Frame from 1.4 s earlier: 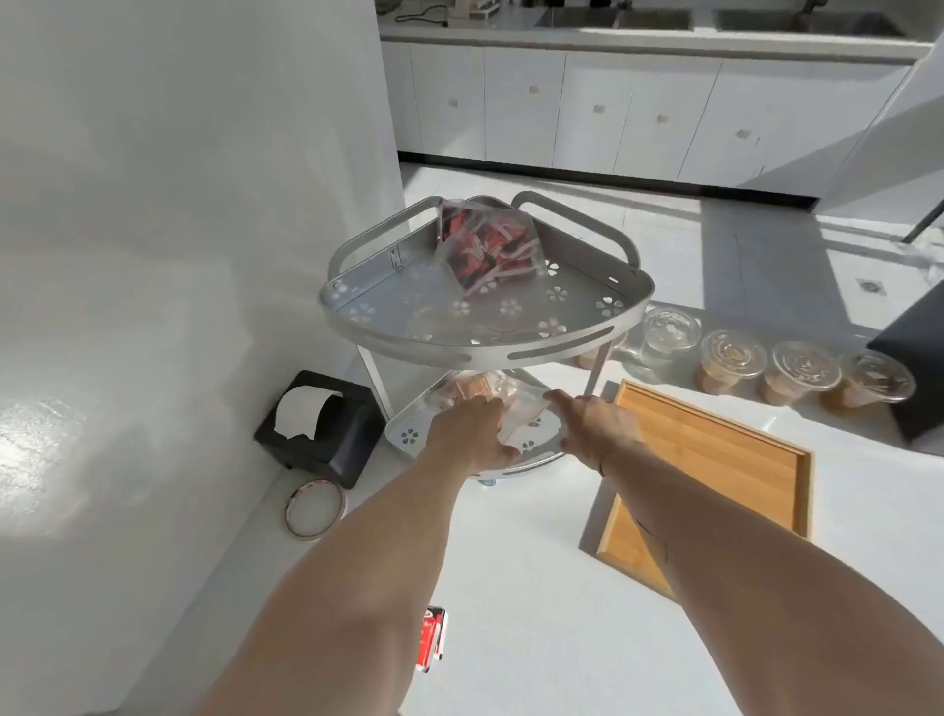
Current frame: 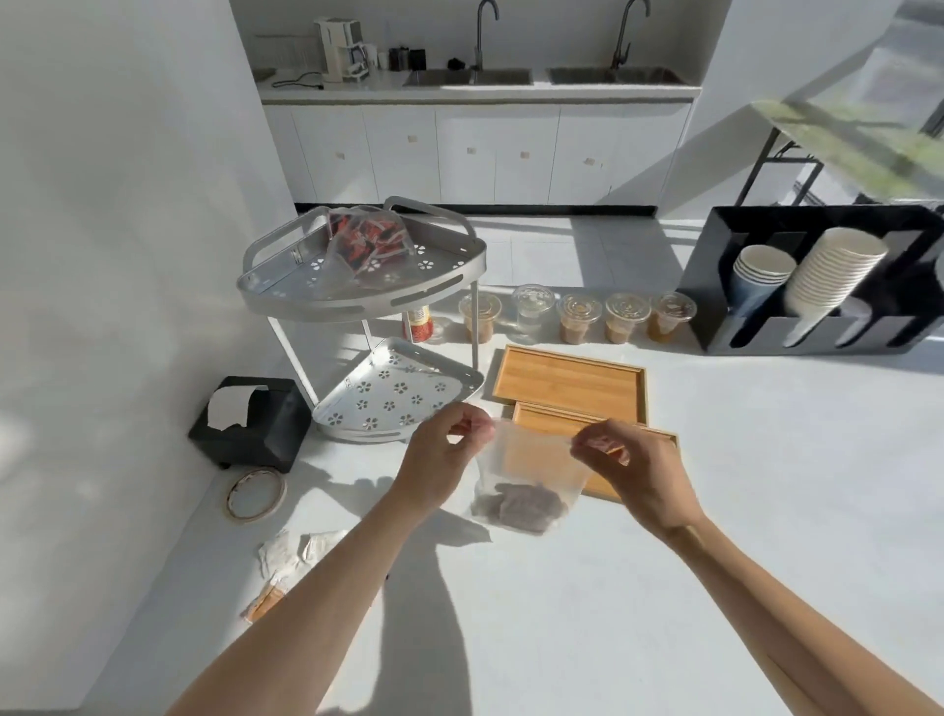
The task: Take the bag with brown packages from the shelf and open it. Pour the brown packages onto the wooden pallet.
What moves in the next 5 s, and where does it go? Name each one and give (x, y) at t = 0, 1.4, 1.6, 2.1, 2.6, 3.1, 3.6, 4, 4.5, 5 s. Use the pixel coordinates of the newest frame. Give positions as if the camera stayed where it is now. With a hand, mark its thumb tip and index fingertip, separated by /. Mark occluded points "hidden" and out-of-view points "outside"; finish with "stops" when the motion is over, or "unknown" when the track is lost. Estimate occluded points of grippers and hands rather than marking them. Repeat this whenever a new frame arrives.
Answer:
clear zip bag for brown packets: (527, 478) (590, 591) (589, 590) (582, 596) (573, 589) (572, 585) (591, 584) (593, 571) (611, 567) (579, 545)
bunch of brown packets: (519, 506) hidden hidden hidden hidden hidden hidden (586, 574) (579, 563) (573, 553)
left hand: (487, 431)/(489, 430) (588, 586)/(592, 605) (593, 586)/(587, 606) (590, 586)/(579, 587) (590, 596)/(566, 589) (566, 584)/(566, 591) (570, 569)/(558, 585) (544, 549)/(521, 568) (608, 570)/(590, 595) (520, 578)/(513, 544)
right hand: (574, 453)/(574, 449) (602, 604)/(595, 590) (590, 621)/(589, 598) (593, 596)/(581, 602) (581, 592)/(574, 608) (580, 591)/(579, 601) (598, 579)/(615, 597) (669, 564)/(696, 585) (605, 501)/(640, 548) (600, 502)/(611, 532)

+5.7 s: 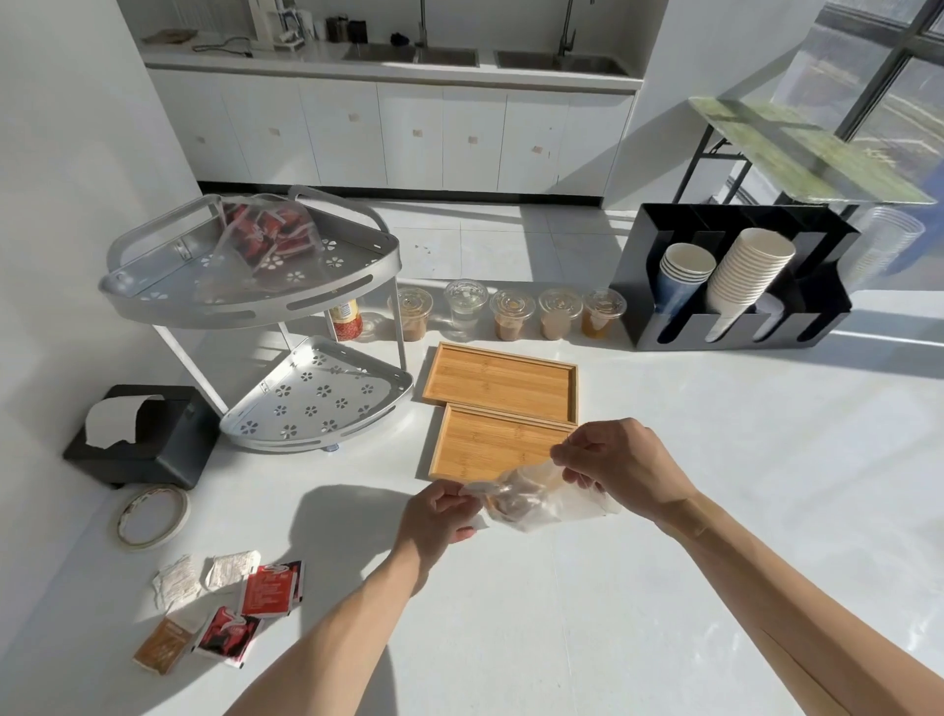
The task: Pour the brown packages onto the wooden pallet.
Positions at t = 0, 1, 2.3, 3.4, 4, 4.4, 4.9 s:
clear zip bag for brown packets: (543, 496) (505, 436) (510, 413) (478, 397) (414, 445) (301, 607) outside
bunch of brown packets: (516, 502) (465, 435) (510, 443) (505, 461) (513, 459) stops
left hand: (481, 506)/(470, 499) (451, 396)/(462, 395) (481, 357)/(491, 357) (449, 336)/(464, 339) (348, 403)/(356, 406) (191, 573)/(201, 572) (166, 708)/(170, 695)
right hand: (555, 448)/(565, 471) (562, 433)/(561, 447) (541, 430)/(541, 444) (516, 428)/(514, 432) (480, 436)/(484, 437) (365, 535)/(370, 540) (341, 645)/(337, 647)

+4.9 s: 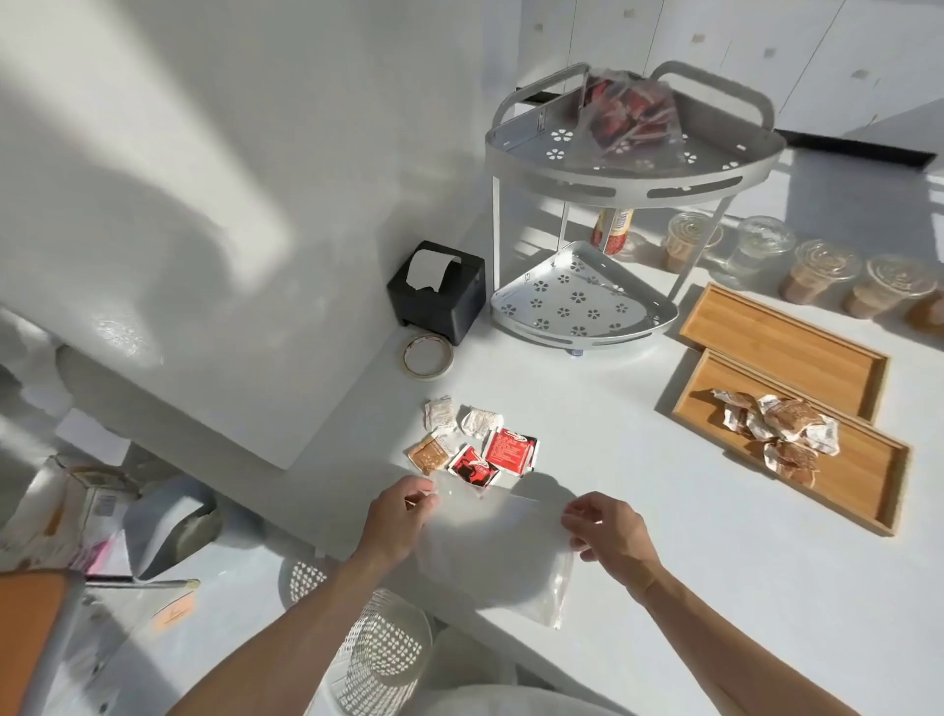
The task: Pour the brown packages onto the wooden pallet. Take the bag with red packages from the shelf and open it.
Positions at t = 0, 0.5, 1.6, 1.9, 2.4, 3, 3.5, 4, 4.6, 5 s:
clear zip bag for brown packets: (494, 551) (491, 552) hidden hidden hidden hidden hidden (539, 568) stops
clear zip bag for red packets: (625, 121) (625, 121) (625, 121) (626, 118) (638, 105) (725, 55) (927, 301) (872, 568) (833, 585) (844, 590)
bunch of red packets: (630, 111) (630, 111) (630, 111) (627, 115) (632, 114) (684, 121) (877, 353) (861, 587) (818, 592) (832, 603)
left hand: (433, 500)/(434, 492) (442, 505)/(431, 502) (543, 132)/(553, 115) (556, 153)/(589, 112) (594, 79)/(599, 70) outside outside (848, 513)/(868, 520) (924, 560)/(881, 578) (874, 575)/(883, 589)
right hand: (572, 522)/(568, 522) (569, 526)/(571, 523) (705, 158)/(709, 134) (689, 157)/(675, 131) (698, 97)/(696, 97) outside outside outside (936, 640)/(928, 624) (940, 589)/(912, 585)

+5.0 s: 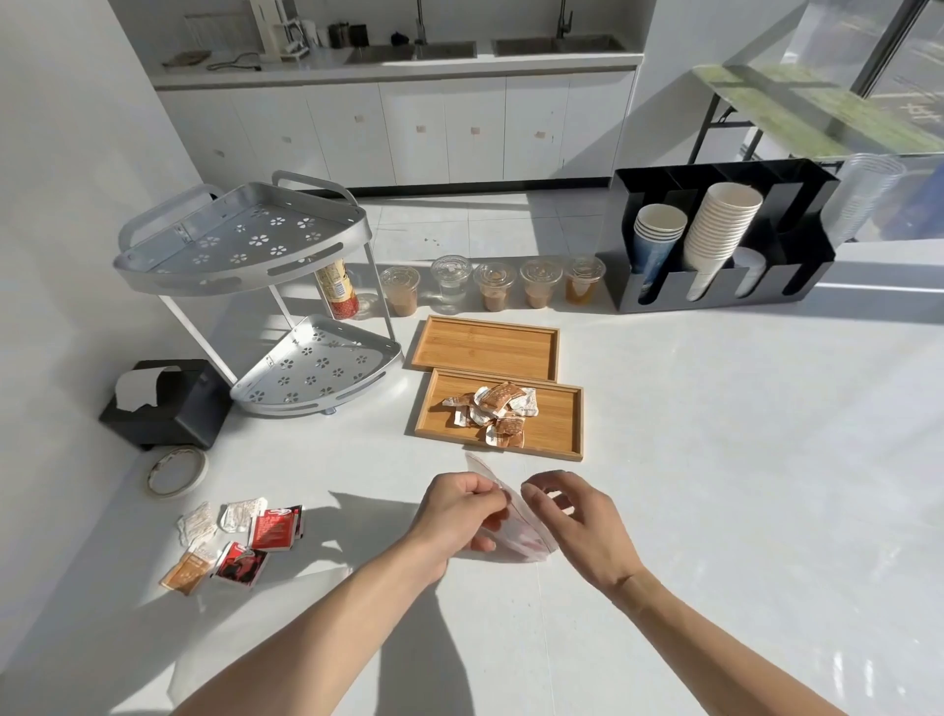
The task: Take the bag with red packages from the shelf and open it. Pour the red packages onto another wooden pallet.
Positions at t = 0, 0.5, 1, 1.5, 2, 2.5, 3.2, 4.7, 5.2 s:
clear zip bag for red packets: (512, 517) (509, 521) (504, 522) (507, 519) (511, 520) (508, 510) (526, 525) (475, 352) (477, 318)
bunch of red packets: (509, 531) (516, 542) (515, 541) (516, 539) (518, 539) (515, 517) (518, 532) (438, 373) (440, 328)
left hand: (506, 497)/(512, 504) (506, 503)/(501, 511) (493, 483)/(487, 501) (484, 501)/(488, 511) (491, 494)/(491, 510) (457, 479)/(450, 492) (513, 478)/(513, 492) (406, 356)/(411, 354) (423, 288)/(438, 290)
right hand: (527, 486)/(523, 492) (503, 486)/(499, 498) (491, 486)/(490, 500) (494, 483)/(494, 496) (502, 486)/(512, 505) (556, 465)/(569, 472) (516, 427)/(547, 460) (520, 306)/(527, 323) (519, 316)/(523, 330)

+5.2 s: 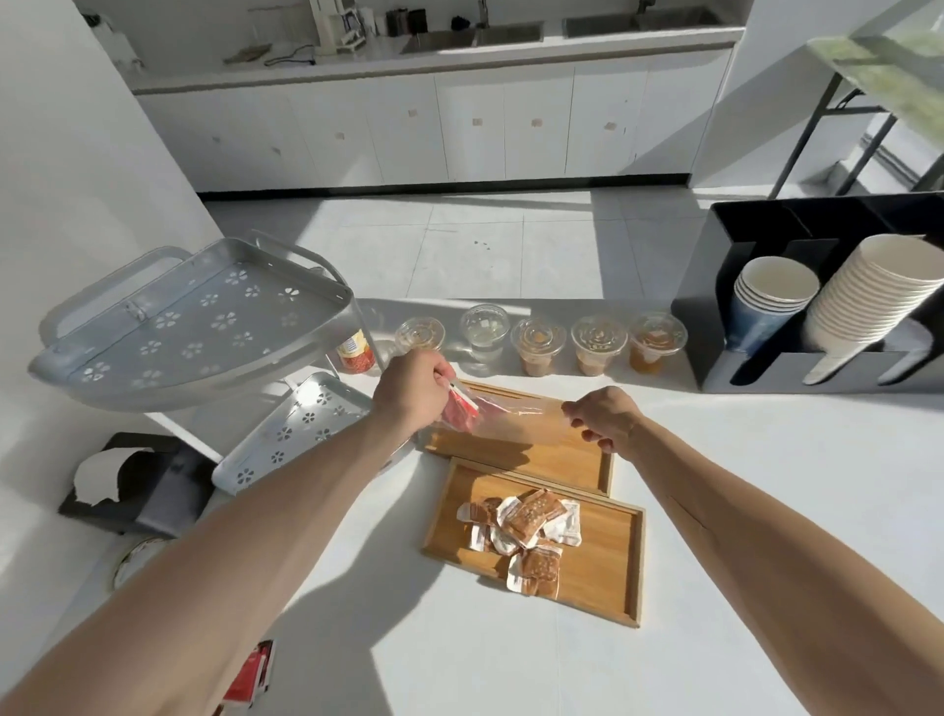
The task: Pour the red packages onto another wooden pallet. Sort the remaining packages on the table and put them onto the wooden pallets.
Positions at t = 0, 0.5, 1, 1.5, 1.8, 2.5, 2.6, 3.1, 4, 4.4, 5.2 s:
clear zip bag for red packets: (504, 418) (495, 401) (477, 385) (467, 372) (461, 367) (423, 480) (404, 522) outside outside outside outside
bunch of red packets: (462, 409) (496, 410) (500, 417) (496, 419) (493, 431) (509, 423) stops
left hand: (434, 379)/(454, 382) (468, 342)/(477, 346) (456, 316)/(473, 325) (451, 301)/(474, 312) (443, 294)/(466, 307) (348, 439)/(350, 443) (316, 484)/(317, 488) (280, 711)/outside outside outside/(201, 695) outside/(170, 699)
right hand: (564, 408)/(568, 424) (552, 417)/(548, 429) (522, 413)/(519, 424) (505, 405)/(503, 417) (503, 402)/(499, 414) (508, 469)/(515, 468) (485, 505)/(489, 499) (451, 698)/(458, 704) outside (342, 705)/(351, 670) (198, 694)/(224, 661)

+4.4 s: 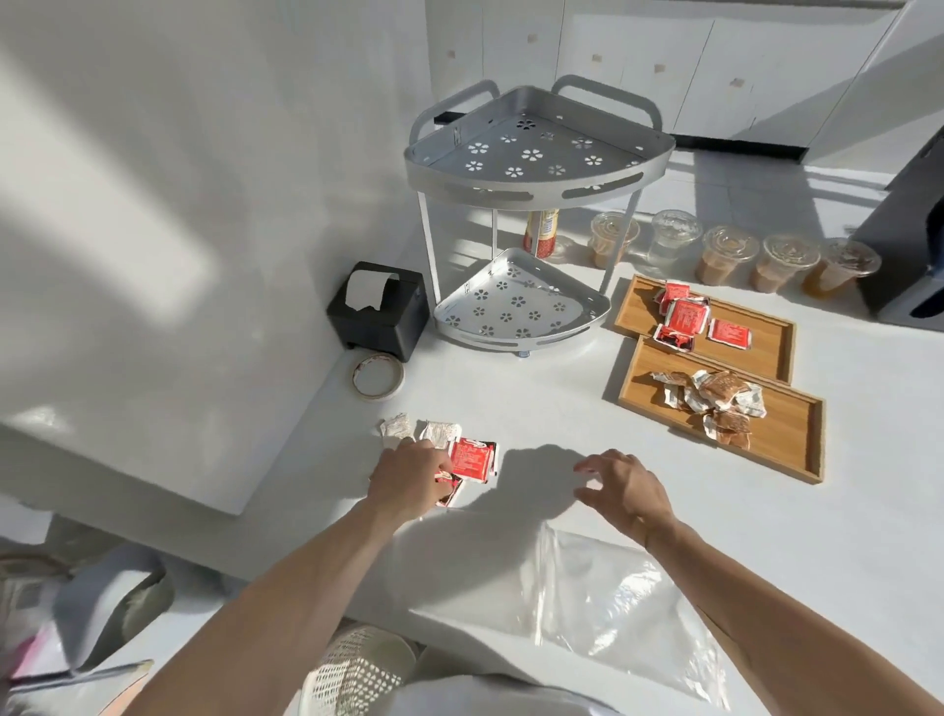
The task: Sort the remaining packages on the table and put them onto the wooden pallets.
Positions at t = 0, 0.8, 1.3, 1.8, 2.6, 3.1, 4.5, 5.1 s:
red packet with white text: (472, 459) (464, 458) (540, 464) (616, 489) (809, 494) (831, 407) (767, 350) (772, 352)
red and black packet: (445, 487) (440, 485) (477, 455) (488, 459) (638, 429) (721, 347) (742, 338) (730, 337)
left hand: (450, 481)/(451, 465) (433, 481)/(430, 462) (476, 450)/(473, 441) (481, 445)/(484, 438) (641, 423)/(654, 421) (726, 344)/(735, 332) (736, 329)/(731, 309) (663, 415)/(644, 412)
right hand: (576, 487)/(574, 469) (455, 461)/(468, 445) (538, 454)/(542, 452) (617, 474)/(619, 468) (819, 477)/(812, 478) (842, 388)/(832, 391) (782, 344)/(780, 335) (757, 402)/(748, 401)

